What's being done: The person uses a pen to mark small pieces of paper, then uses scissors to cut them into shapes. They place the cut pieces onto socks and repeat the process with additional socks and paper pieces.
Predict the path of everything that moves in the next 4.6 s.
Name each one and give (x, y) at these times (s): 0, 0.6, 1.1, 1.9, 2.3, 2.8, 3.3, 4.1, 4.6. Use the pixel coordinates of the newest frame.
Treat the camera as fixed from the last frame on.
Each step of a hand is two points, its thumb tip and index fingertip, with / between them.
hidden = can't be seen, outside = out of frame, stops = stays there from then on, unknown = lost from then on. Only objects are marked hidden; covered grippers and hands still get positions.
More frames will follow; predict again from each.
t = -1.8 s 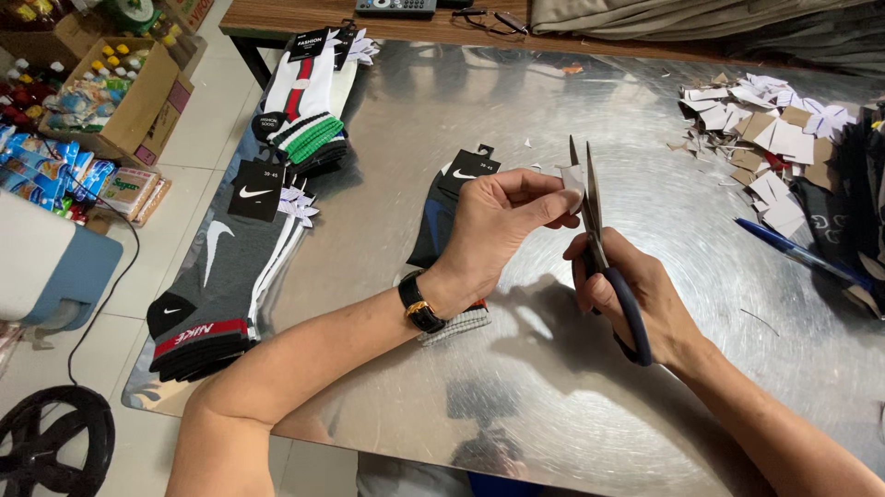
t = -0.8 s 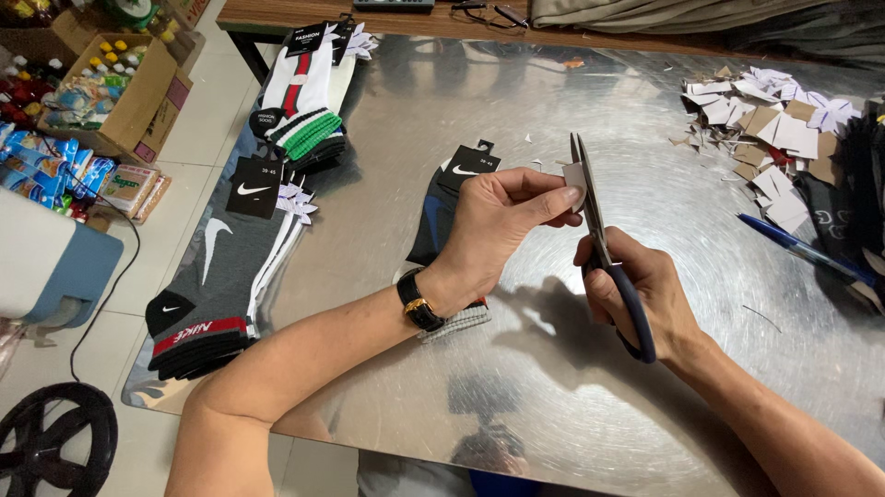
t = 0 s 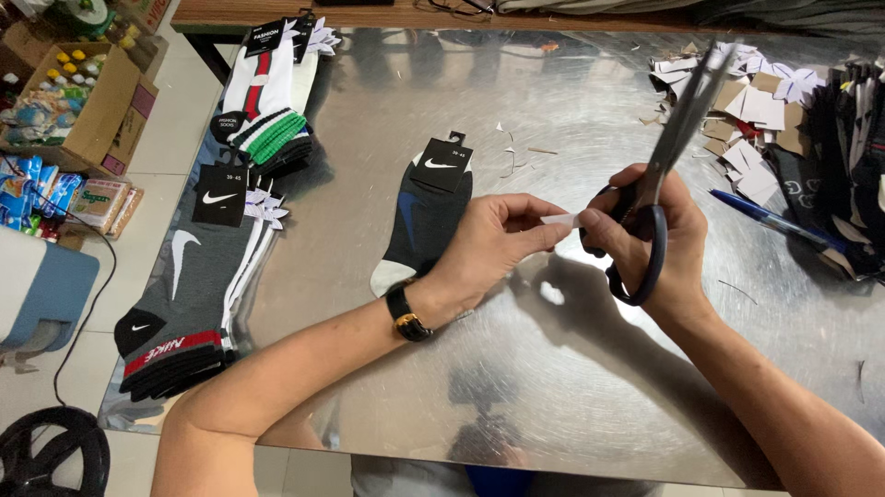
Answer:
black-handled scissors: (653, 186) (642, 196) (576, 239) (570, 239) (568, 238) (576, 239) (586, 244) (614, 212) (634, 180)
small white paper piece: (560, 221) (560, 206) (545, 175) (545, 176) (542, 176) (543, 174) (540, 179) (525, 176) (433, 203)
left hand: (560, 231)/(569, 225) (558, 216)/(564, 206) (540, 185)/(550, 180) (540, 188)/(548, 182) (538, 189)/(548, 181) (536, 188)/(547, 180) (535, 190)/(546, 186) (521, 183)/(523, 184) (435, 208)/(428, 203)
right hand: (585, 216)/(609, 187) (597, 218)/(599, 197) (584, 271)/(540, 231) (579, 270)/(550, 251) (573, 267)/(550, 252) (589, 269)/(564, 262) (599, 275)/(581, 268) (605, 235)/(599, 232) (634, 194)/(646, 166)

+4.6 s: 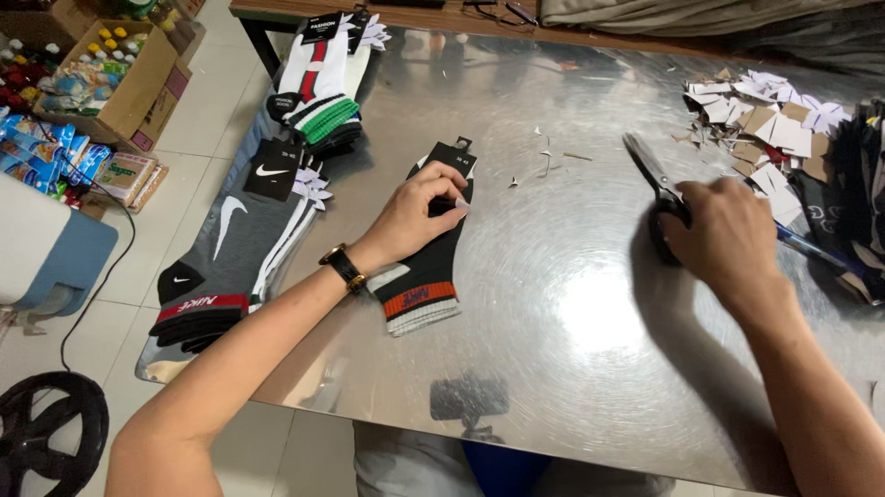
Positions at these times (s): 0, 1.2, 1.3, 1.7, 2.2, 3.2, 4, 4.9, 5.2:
black-handled scissors: (666, 197) (707, 169) stops
small white paper piece: (462, 204) hidden hidden hidden (532, 260) (587, 248) (570, 243) (563, 224) (563, 224)
blue ballpoint pen: (808, 250) (808, 250) (808, 250) (808, 250) (808, 250) (777, 200) (661, 267) (638, 213) (636, 211)
left hand: (463, 209)/(457, 205) (474, 214)/(458, 217) (481, 216)/(460, 221) (508, 242)/(496, 221) (536, 278)/(532, 251) (537, 287)/(551, 267) (548, 304)/(566, 256) (549, 299)/(563, 247) (548, 299)/(563, 247)
right hand: (662, 212)/(676, 184) (590, 166)/(619, 110) (625, 165)/(663, 119) (608, 195)/(606, 172) (538, 263)/(530, 259) (778, 213)/(786, 212) (648, 280)/(616, 261) (596, 247)/(610, 245) (595, 246)/(608, 242)

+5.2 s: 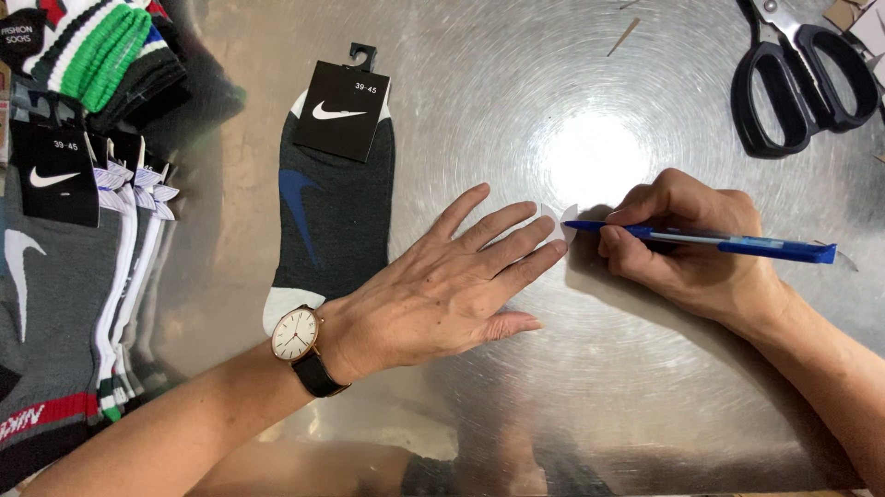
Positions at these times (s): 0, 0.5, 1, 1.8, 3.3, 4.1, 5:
small white paper piece: (560, 222) (561, 223) (563, 225) (574, 226) (580, 229) (575, 229) (581, 256)
blue ballpoint pen: (700, 239) (700, 238) (705, 239) (723, 233) (715, 246) (702, 236) (726, 224)
left hand: (540, 335)/(558, 246) (541, 334)/(560, 247) (539, 336)/(561, 249) (540, 337)/(565, 250) (547, 329)/(557, 247) (546, 328)/(557, 247) (539, 342)/(560, 277)
right hand: (606, 235)/(626, 227) (608, 229)/(632, 223) (614, 224)/(639, 217) (631, 215)/(647, 214) (623, 246)/(640, 245) (616, 236)/(629, 233) (639, 236)/(646, 233)

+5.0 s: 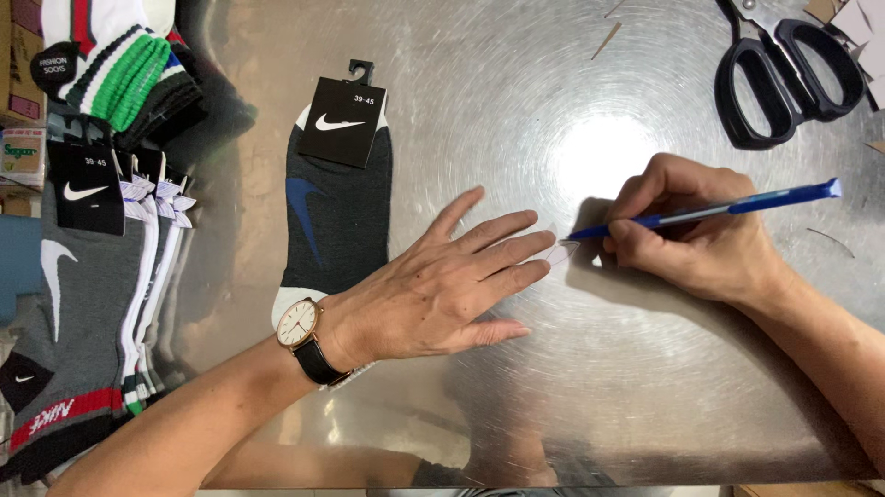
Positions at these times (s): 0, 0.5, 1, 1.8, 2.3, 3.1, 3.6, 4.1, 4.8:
blue ballpoint pen: (701, 213) (682, 233) (682, 229) (693, 219) (674, 231) (665, 245) (664, 249) (666, 253) (687, 246)
left hand: (524, 339)/(543, 274) (521, 341)/(540, 278) (521, 342)/(540, 279) (519, 343)/(537, 281) (518, 345)/(537, 284) (517, 346)/(540, 283) (515, 346)/(537, 283) (479, 312)/(533, 250) (479, 323)/(541, 280)
right hand: (619, 229)/(626, 226) (594, 253)/(610, 246) (597, 246)/(612, 239) (602, 220)/(618, 219) (591, 232)/(604, 229) (582, 252)/(593, 243) (585, 265)/(596, 251) (589, 276)/(596, 262) (603, 259)/(615, 251)

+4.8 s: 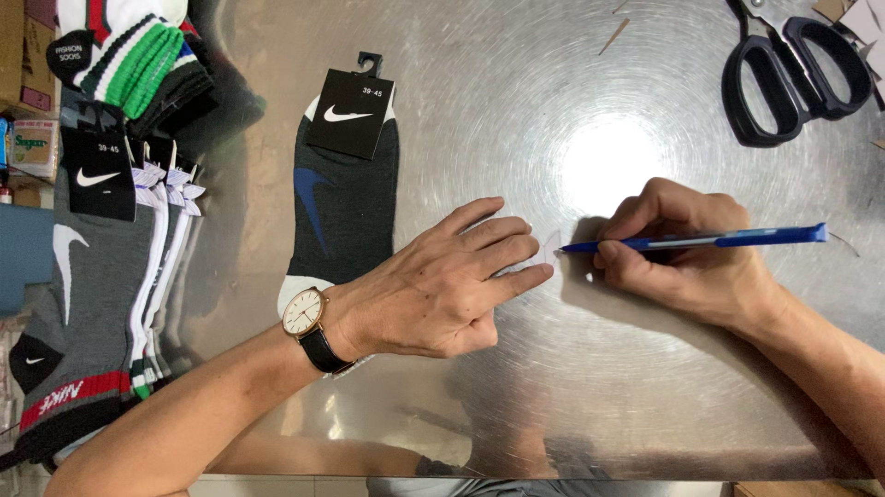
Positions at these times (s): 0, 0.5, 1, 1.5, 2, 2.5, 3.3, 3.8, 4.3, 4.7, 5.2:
blue ballpoint pen: (691, 242) (672, 249) (671, 247) (679, 243) (675, 256) (683, 248) (682, 254) (692, 247) (689, 254) (695, 251) (684, 254)
right hand: (606, 255)/(618, 246) (594, 268)/(605, 254) (591, 263)/(602, 249) (595, 247)/(611, 241) (595, 272)/(607, 260) (604, 266)/(614, 257) (597, 271)/(613, 261) (602, 247)/(620, 242) (602, 259)/(619, 252) (609, 268)/(621, 261) (601, 276)/(617, 266)

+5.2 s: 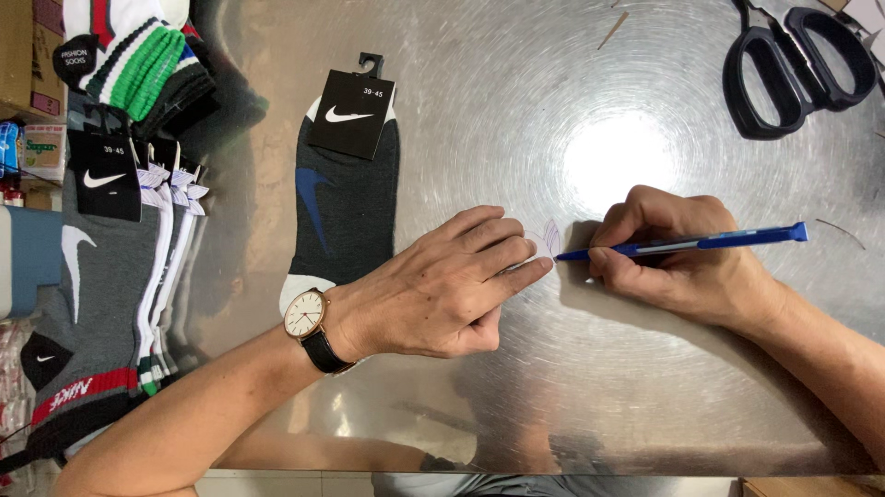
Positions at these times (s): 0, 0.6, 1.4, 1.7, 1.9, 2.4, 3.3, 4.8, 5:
small white paper piece: (546, 240) (546, 242) (547, 241) (546, 241) (545, 241) (556, 268) stops
blue ballpoint pen: (682, 244) (687, 235) (686, 242) (684, 241) (689, 237) (704, 223) (681, 248) (691, 238) (683, 244)
left hand: (488, 308)/(545, 266) (487, 308)/(547, 266) (485, 312)/(546, 267) (484, 311)/(545, 266) (482, 309)/(546, 265) (478, 322)/(541, 279) (475, 330)/(541, 292) stops
right hand: (598, 269)/(615, 259) (602, 247)/(615, 242) (603, 265)/(617, 260) (602, 259)/(615, 254) (603, 249)/(616, 245) (620, 241)/(629, 235) (598, 276)/(617, 271) (609, 267)/(624, 262) (601, 271)/(618, 267)

